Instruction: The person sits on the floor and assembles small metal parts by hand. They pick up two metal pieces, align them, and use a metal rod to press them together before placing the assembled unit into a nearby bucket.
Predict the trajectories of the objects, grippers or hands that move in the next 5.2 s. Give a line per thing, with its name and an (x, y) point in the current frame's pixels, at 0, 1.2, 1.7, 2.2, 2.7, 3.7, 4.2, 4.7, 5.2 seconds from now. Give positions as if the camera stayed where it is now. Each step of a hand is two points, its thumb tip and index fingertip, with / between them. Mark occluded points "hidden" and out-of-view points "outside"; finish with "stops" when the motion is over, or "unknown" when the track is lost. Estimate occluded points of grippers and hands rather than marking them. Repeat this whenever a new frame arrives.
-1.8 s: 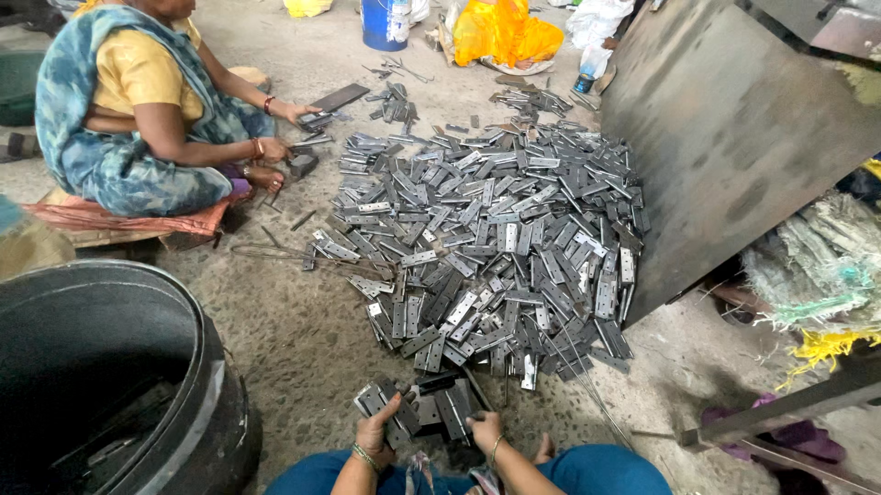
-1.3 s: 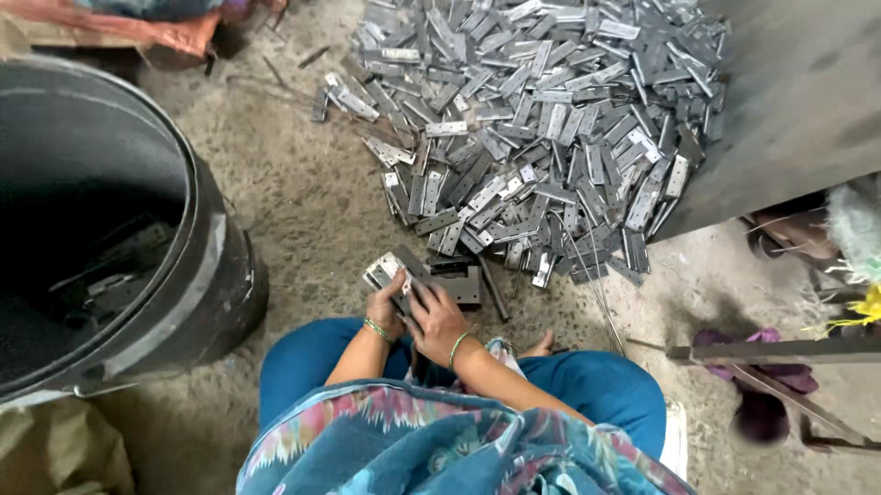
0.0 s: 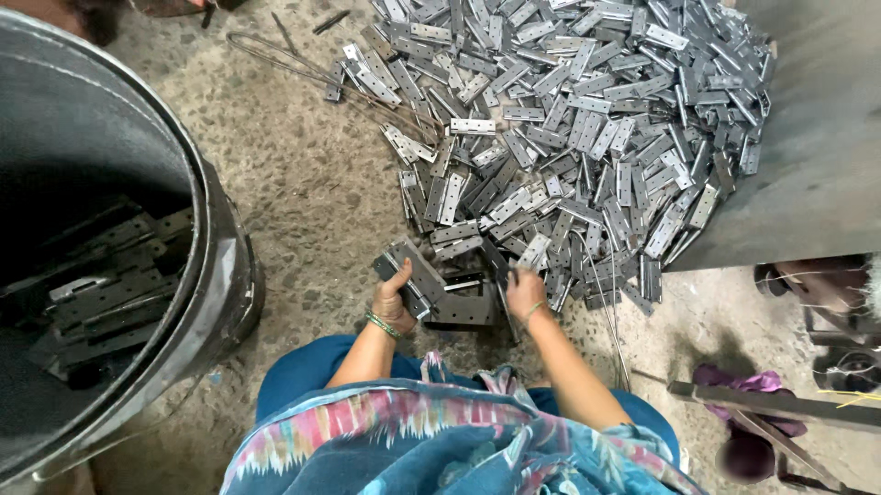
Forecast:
stack of metal hinges: (409, 279) (420, 276) (416, 277) (429, 290) (408, 269) (410, 267) (399, 272) (399, 272) (403, 282)
shiny metal hinge: (456, 234) (459, 239) (463, 254) (438, 276) hidden hidden hidden hidden hidden
dark metal hinge: hidden hidden hidden hidden (465, 235) (474, 236) (445, 260) (447, 259) (482, 323)
left hand: (408, 263)/(416, 259) (424, 279)/(426, 267) (423, 274)/(423, 264) (407, 290)/(430, 271) (430, 270)/(422, 256) (426, 265)/(418, 253) (416, 269)/(413, 257) (416, 271)/(412, 260) (420, 282)/(418, 272)
right hand: (509, 274)/(514, 274) (460, 254)/(492, 237) (472, 254)/(483, 239) (446, 268)/(436, 241) (488, 234)/(490, 220) (472, 256)/(474, 248) (456, 272)/(464, 253) (451, 269)/(456, 262) (490, 320)/(482, 324)

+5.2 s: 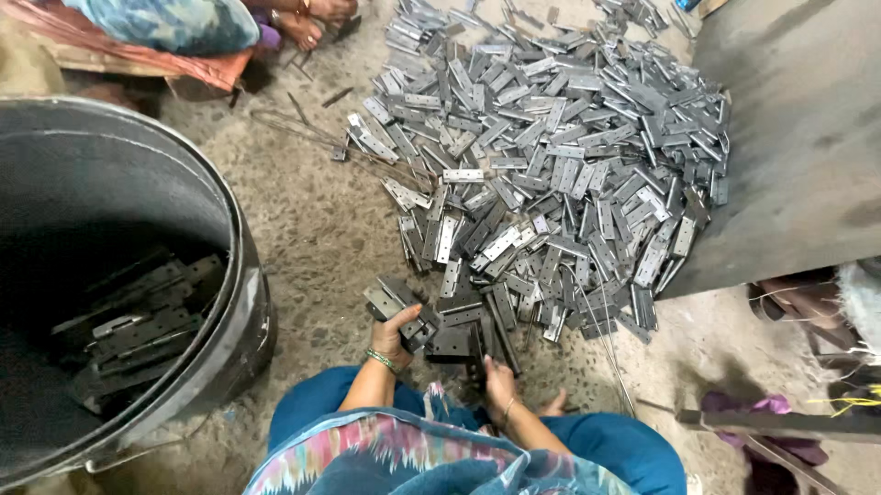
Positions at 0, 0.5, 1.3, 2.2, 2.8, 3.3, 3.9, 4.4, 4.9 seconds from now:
stack of metal hinges: (401, 311) (400, 325) (424, 351) (473, 324) (472, 332) (473, 334) (471, 328) (471, 334) (474, 335)
metal rod hammer: (501, 334) (501, 334) (501, 334) (501, 334) (501, 334) (501, 334) (501, 334) (501, 334) (504, 310)
dark metal hinge: (479, 349) (471, 344) (438, 358) hidden hidden hidden hidden hidden hidden
left hand: (416, 309)/(414, 301) (411, 323)/(411, 315) (432, 348)/(444, 341) (498, 349)/(474, 318) (484, 344)/(470, 316) (484, 361)/(473, 306) (484, 345)/(469, 316) (474, 347)/(466, 322) (477, 347)/(466, 320)
right hand: (486, 346)/(480, 351) (480, 340)/(489, 334) (436, 400)/(439, 371) (481, 366)/(490, 324) (484, 351)/(484, 322) (481, 354)/(488, 324) (488, 344)/(487, 317) (495, 348)/(494, 322) (507, 338)/(515, 336)

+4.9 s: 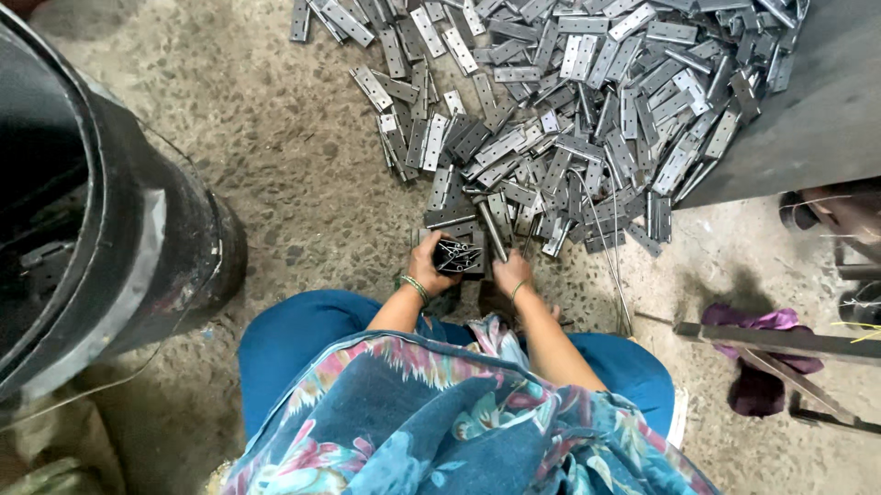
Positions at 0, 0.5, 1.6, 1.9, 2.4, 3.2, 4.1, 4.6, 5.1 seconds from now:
metal rod hammer: (491, 231) (605, 262) (477, 261) (539, 253) (530, 271) (508, 242) (521, 241) (524, 255) (478, 258)
right hand: (499, 259)/(508, 257) (561, 291)/(562, 275) (477, 290)/(484, 288) (522, 293)/(506, 291) (506, 304)/(506, 292) (504, 293)/(503, 282) (522, 280)/(511, 283) (503, 300)/(508, 289) (484, 290)/(480, 289)

